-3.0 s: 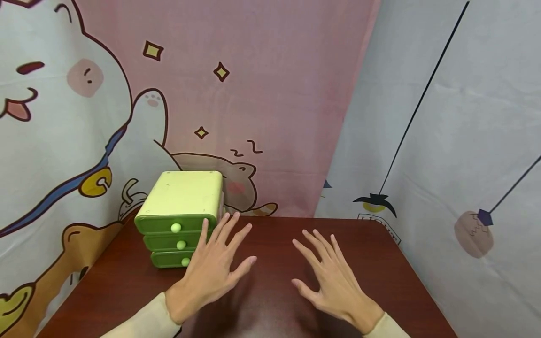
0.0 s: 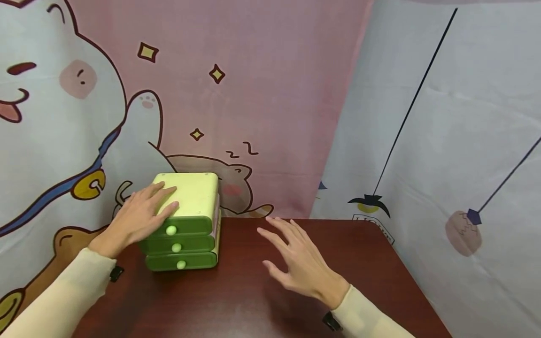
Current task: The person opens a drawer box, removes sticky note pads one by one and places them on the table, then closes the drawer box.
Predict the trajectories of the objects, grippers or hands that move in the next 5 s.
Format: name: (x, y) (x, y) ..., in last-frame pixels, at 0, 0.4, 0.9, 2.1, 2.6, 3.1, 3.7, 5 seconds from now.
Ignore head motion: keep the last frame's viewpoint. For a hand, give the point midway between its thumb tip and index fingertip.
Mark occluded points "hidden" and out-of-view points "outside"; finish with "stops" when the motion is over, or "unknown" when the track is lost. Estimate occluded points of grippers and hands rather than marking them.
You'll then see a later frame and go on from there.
right hand: (267, 246) (260, 247) (254, 249) (220, 246) (206, 248) (197, 246) (190, 243) (183, 239)

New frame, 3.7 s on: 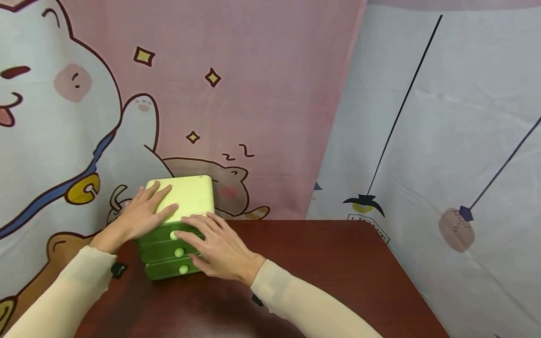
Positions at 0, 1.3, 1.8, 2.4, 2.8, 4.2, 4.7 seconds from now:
green drawer with round knob: hidden (172, 232) (177, 233) (179, 233) (179, 233) (179, 237) (181, 240)

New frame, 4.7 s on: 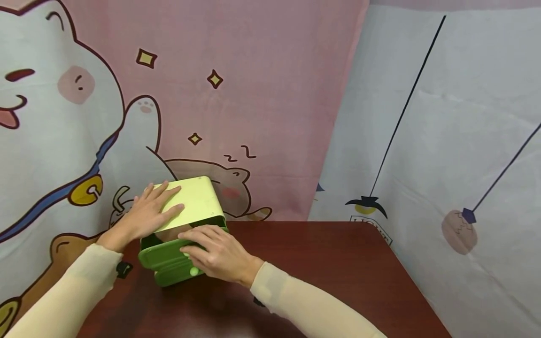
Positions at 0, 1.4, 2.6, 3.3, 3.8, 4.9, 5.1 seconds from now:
green drawer with round knob: (183, 241) (185, 250) (186, 256) (187, 259) (188, 261) stops
right hand: (189, 251) (193, 265) (195, 280) (196, 288) (197, 293) (198, 300) (199, 302)

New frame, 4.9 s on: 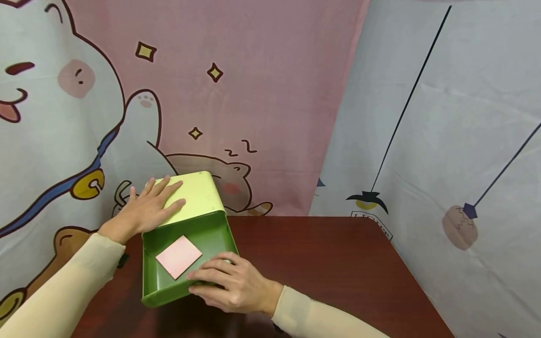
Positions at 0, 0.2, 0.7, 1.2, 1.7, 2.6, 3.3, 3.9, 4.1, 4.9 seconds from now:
pink sticky note pad: (178, 257) (178, 257) (178, 257) (178, 257) (178, 257) (178, 257) (178, 257) (178, 257) (178, 257) (164, 264)
right hand: (198, 292) (199, 294) (201, 297) (202, 297) (203, 299) (198, 282) (193, 266) (187, 268) (185, 272) (184, 280)

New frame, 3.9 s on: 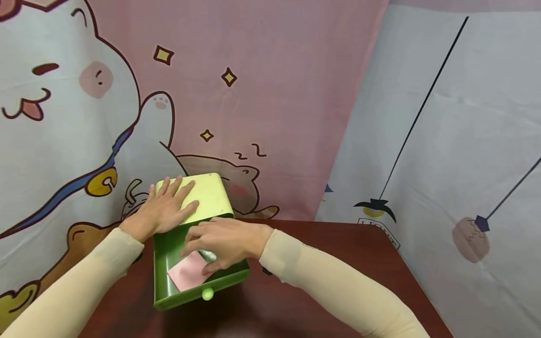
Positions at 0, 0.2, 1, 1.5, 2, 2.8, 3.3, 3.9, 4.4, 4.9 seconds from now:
pink sticky note pad: (190, 272) (190, 272) (187, 269) (188, 269) (192, 268) (197, 262) (201, 250) (208, 239) (219, 231) (232, 224)
right hand: (196, 268) (193, 272) (191, 280) (190, 272) (192, 277) (195, 270) (194, 260) (201, 249) (217, 238) (232, 231)

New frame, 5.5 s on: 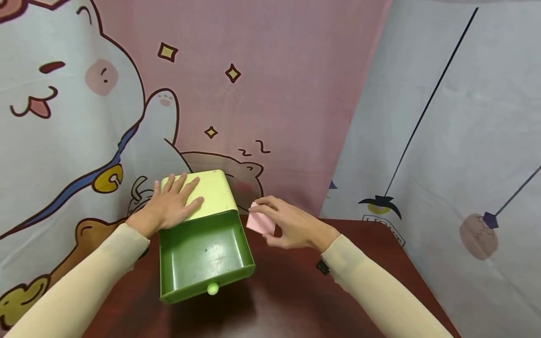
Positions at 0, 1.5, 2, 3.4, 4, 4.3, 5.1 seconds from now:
pink sticky note pad: (262, 220) (294, 223) (301, 225) (318, 228) (321, 231) stops
right hand: (263, 224) (297, 227) (304, 228) (320, 228) (325, 235) stops

